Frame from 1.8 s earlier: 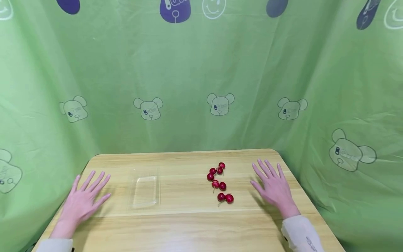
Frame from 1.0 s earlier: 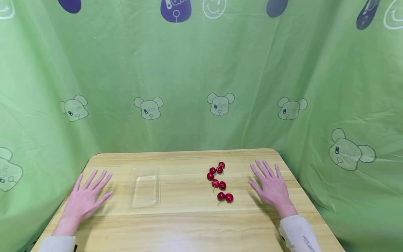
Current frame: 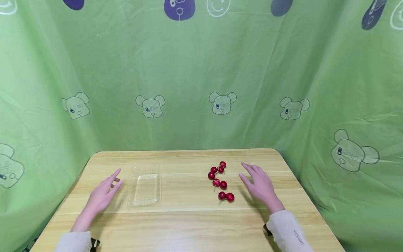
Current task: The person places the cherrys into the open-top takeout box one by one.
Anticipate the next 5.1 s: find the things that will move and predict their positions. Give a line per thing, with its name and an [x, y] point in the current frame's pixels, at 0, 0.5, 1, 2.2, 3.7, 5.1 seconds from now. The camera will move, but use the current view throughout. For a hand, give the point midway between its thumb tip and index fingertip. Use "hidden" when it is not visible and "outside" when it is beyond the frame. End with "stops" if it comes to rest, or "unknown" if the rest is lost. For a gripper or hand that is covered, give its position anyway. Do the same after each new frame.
left hand: [132, 173] [136, 173] [140, 173] [145, 175] stops
right hand: [250, 167] [242, 162] [239, 163] [234, 170] [234, 171] [233, 166]

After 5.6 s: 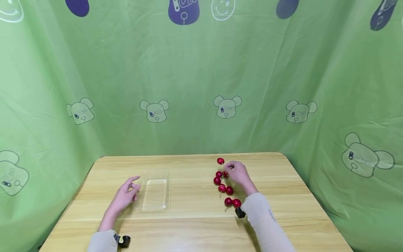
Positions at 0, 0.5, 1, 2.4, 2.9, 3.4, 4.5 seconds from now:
red cherry with stem: [220, 161] [212, 161] [202, 163] [180, 167] [174, 168] [168, 170] [167, 171]
right hand: [234, 168] [226, 167] [215, 169] [195, 174] [188, 175] [182, 176] [181, 177]

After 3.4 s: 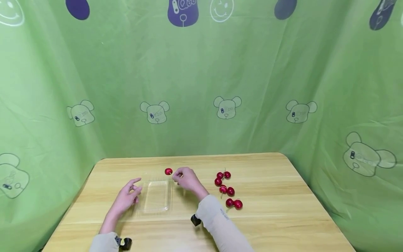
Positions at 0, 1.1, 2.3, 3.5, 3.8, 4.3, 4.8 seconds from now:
red cherry with stem: [168, 172] [168, 172] [165, 182] stops
right hand: [183, 177] [182, 178] [181, 174] [182, 175] [183, 174] [192, 171] [206, 165]

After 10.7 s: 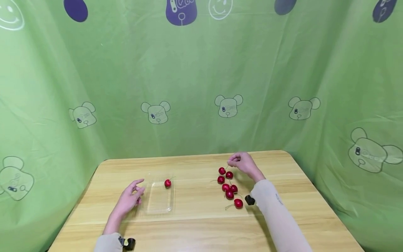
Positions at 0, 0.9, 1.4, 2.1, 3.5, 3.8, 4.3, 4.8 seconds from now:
red cherry with stem: [222, 171] [219, 168] [213, 170] [203, 172] [181, 176] [176, 177] [171, 178] [169, 182]
right hand: [238, 162] [236, 160] [230, 161] [220, 162] [197, 165] [193, 166] [188, 167] [185, 171]

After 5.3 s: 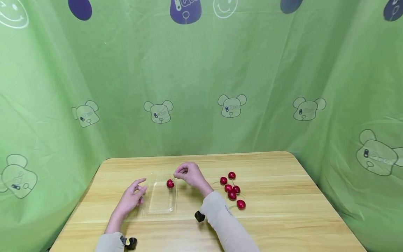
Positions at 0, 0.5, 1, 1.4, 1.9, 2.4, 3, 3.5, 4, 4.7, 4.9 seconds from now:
right hand: [185, 174] [184, 176] [184, 178] [183, 178] [183, 178] [183, 178] [186, 176] [194, 177] [215, 176] [244, 182] [248, 184]

